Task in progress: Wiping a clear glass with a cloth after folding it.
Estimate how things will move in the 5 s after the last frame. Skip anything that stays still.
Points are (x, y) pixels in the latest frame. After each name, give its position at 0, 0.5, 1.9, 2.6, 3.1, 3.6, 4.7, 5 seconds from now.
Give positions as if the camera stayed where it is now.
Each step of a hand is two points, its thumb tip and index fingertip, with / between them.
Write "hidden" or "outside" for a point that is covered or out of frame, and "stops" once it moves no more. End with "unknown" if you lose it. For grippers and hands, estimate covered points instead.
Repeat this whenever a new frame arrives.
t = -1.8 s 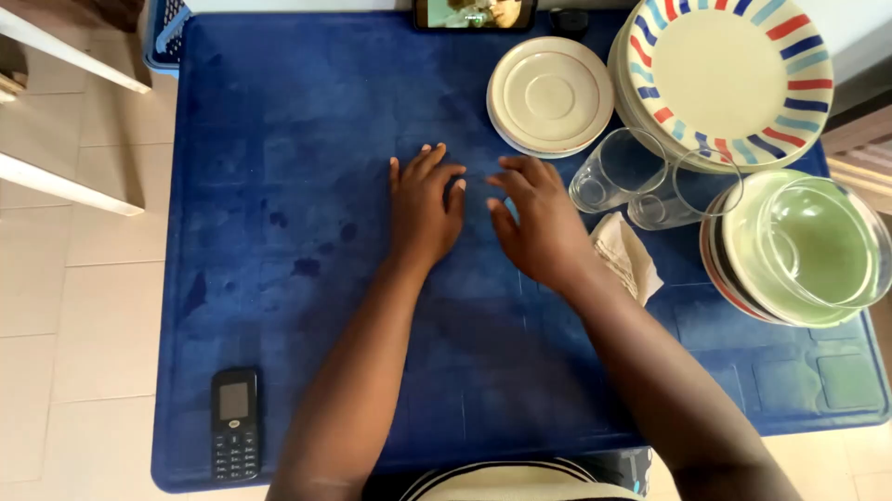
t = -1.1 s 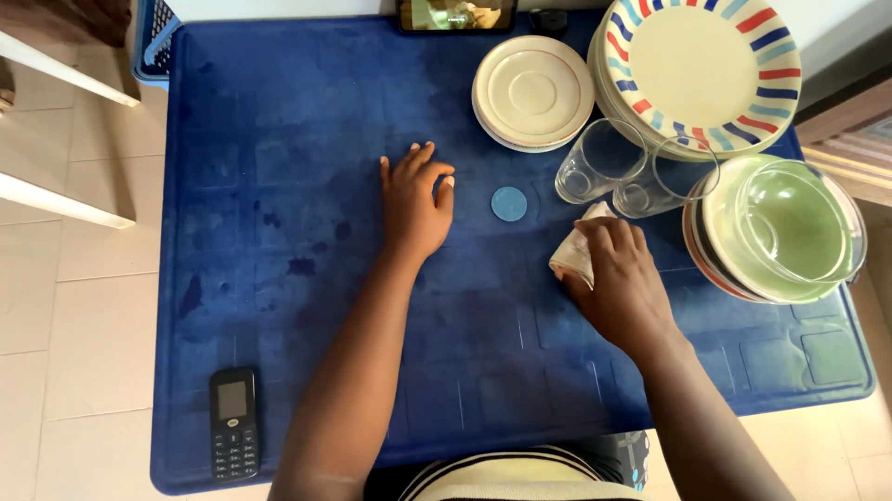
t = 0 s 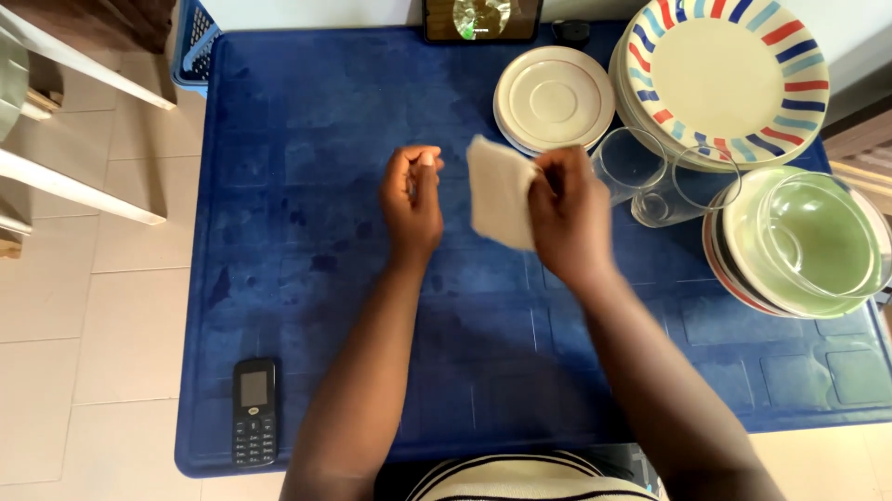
cream cloth: (502, 195) (461, 169) (473, 174) (461, 166) (453, 156) (461, 174) (500, 153) (512, 130)
left hand: (428, 155)/(441, 154) (458, 169)/(454, 163) (377, 144)/(384, 152) (480, 197)/(455, 130) (416, 149)/(417, 145) (366, 137)/(372, 131) (440, 161)/(437, 151) (400, 153)/(393, 144)
right hand: (534, 181)/(536, 166) (466, 169)/(472, 163) (521, 136)/(516, 153) (469, 167)/(464, 172) (510, 144)/(508, 148) (533, 141)/(521, 134) (563, 142)/(561, 130) (592, 130)/(578, 110)

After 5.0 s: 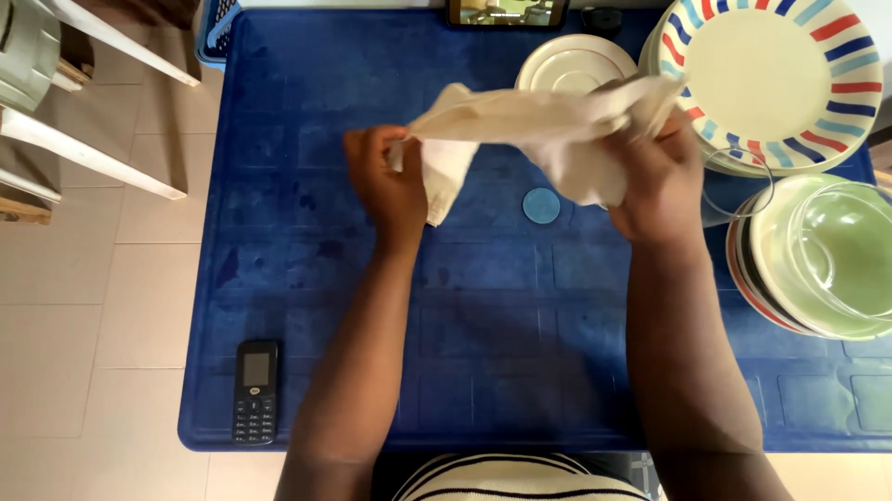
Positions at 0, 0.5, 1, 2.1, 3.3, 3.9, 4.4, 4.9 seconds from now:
cream cloth: (530, 125) (425, 176) (451, 209) (456, 213) (463, 228) (464, 209) (458, 209) (428, 181)
left hand: (414, 144)/(406, 134) (381, 140)/(361, 119) (420, 141)/(377, 99) (426, 143)/(391, 102) (464, 166)/(422, 112) (430, 160)/(413, 120) (400, 136)/(394, 126) (318, 100)/(330, 89)
right hand: (616, 129)/(602, 105) (492, 242)/(468, 241) (473, 182)/(488, 159) (482, 185)/(473, 183) (490, 180)/(488, 155) (519, 154)/(507, 147) (519, 150)/(509, 152) (536, 129)/(496, 150)

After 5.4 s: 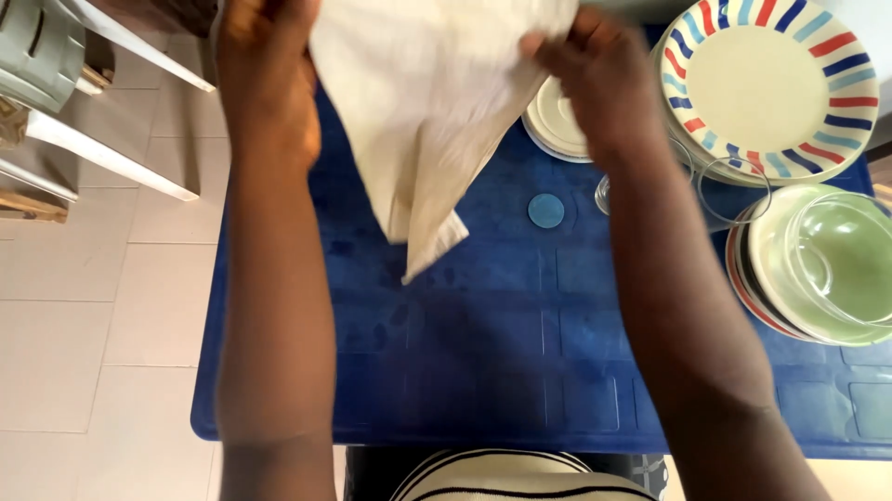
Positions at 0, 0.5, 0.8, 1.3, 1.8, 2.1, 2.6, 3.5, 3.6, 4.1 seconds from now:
cream cloth: (429, 90) (438, 41) (476, 172) (467, 244) (460, 216) (459, 208) (458, 213) (452, 202) stops
right hand: (536, 43)/(535, 37) outside (625, 195)/(614, 191) (560, 364)/(573, 356) (528, 196)/(539, 204) (517, 174)/(526, 182) (514, 180)/(525, 174) (458, 220)/(461, 176) stops

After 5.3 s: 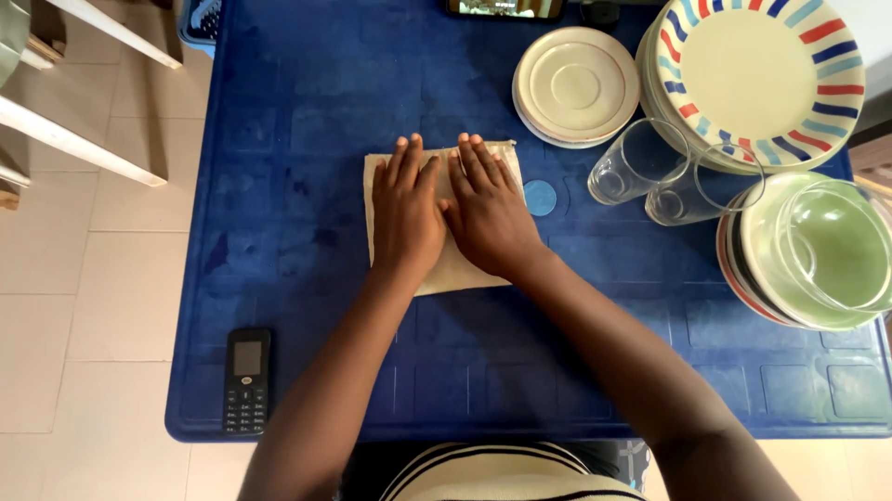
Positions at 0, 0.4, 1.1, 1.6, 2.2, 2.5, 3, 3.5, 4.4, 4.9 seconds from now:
cream cloth: (446, 223) (446, 220) (448, 223) (449, 224) (449, 210) (447, 199) (454, 197) (456, 196) (456, 202) (461, 203)
left hand: (434, 191)/(437, 161) (437, 189)/(421, 154) (408, 186)/(371, 151) (390, 185)/(380, 173) (369, 173)/(357, 163) (387, 178)/(371, 156) (399, 209)/(397, 177) (388, 216)/(405, 189) (383, 203)/(402, 215) (434, 194)/(451, 164)
right hand: (440, 202)/(455, 156) (440, 197)/(454, 154) (469, 185)/(491, 143) (487, 185)/(498, 147) (502, 154)/(516, 154) (504, 159)/(510, 155) (518, 187)/(511, 173) (523, 195)/(517, 189) (530, 212)/(510, 200) (477, 199)/(464, 153)

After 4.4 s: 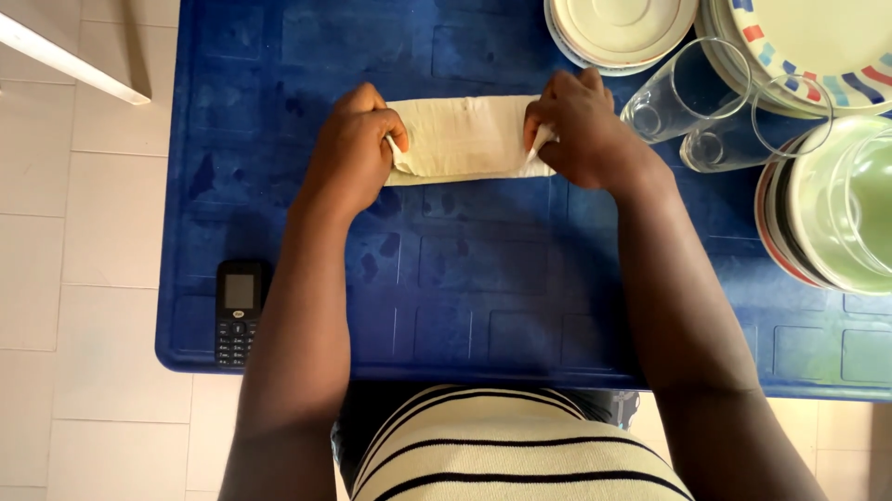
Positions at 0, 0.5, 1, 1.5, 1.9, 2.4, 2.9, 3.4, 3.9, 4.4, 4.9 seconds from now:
cream cloth: (466, 139) (471, 142) (469, 134) (474, 145) (466, 144) (464, 138) (473, 129) (475, 147) (465, 152) (487, 160) (494, 159)
left hand: (380, 138)/(401, 153) (439, 130)/(462, 93) (479, 136)/(452, 93) (444, 136)/(404, 88) (401, 127)/(386, 116) (416, 120)/(395, 91) (405, 115)/(388, 117) (443, 134)/(431, 137) (426, 125)/(410, 125) (475, 162)/(467, 153) (479, 136)/(476, 119)
right hand: (550, 154)/(528, 138) (491, 138)/(478, 79) (472, 152)/(487, 93) (502, 135)/(542, 77) (509, 133)/(539, 100) (515, 122)/(530, 81) (528, 109)/(540, 90) (502, 127)/(513, 106) (506, 140)/(513, 101) (509, 118)/(521, 119) (502, 132)/(499, 100)

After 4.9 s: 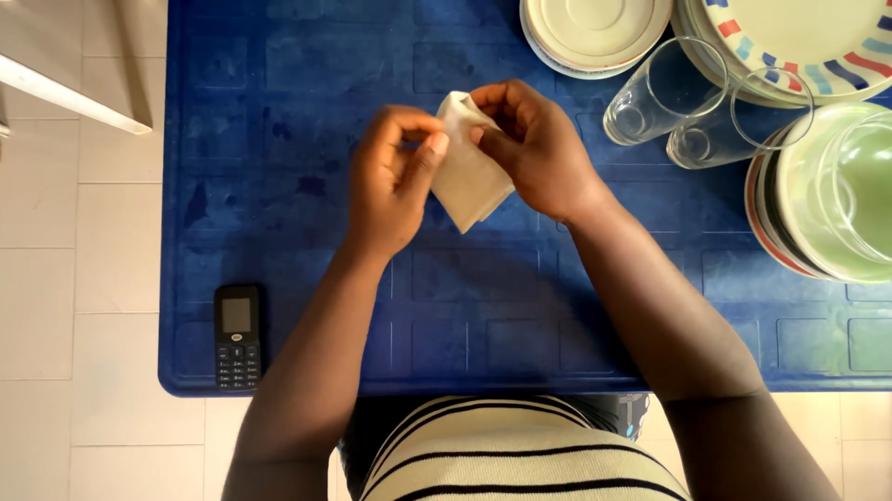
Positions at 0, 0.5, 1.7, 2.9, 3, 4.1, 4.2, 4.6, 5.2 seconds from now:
cream cloth: (467, 164) (463, 181) (605, 187) (459, 178) (468, 184) (481, 146) (479, 147) (470, 170) (567, 137)
clear drinking glass: (665, 92) (665, 92) (670, 99) (459, 75) (442, 79) (433, 75) (430, 76) (441, 83) (441, 84)
left hand: (448, 143)/(445, 127) (451, 154)/(446, 145) (419, 110)/(443, 128) (379, 46)/(449, 70) (366, 49)/(432, 69) (357, 51)/(413, 71) (357, 51)/(413, 69) (368, 53)/(422, 74) (363, 55)/(411, 73)
right hand: (474, 137)/(469, 107) (465, 160)/(463, 125) (621, 156)/(661, 104) (481, 161)/(488, 121) (490, 163)/(505, 125) (532, 160)/(515, 91) (531, 153)/(512, 94) (508, 155)/(518, 157) (597, 81)/(597, 93)

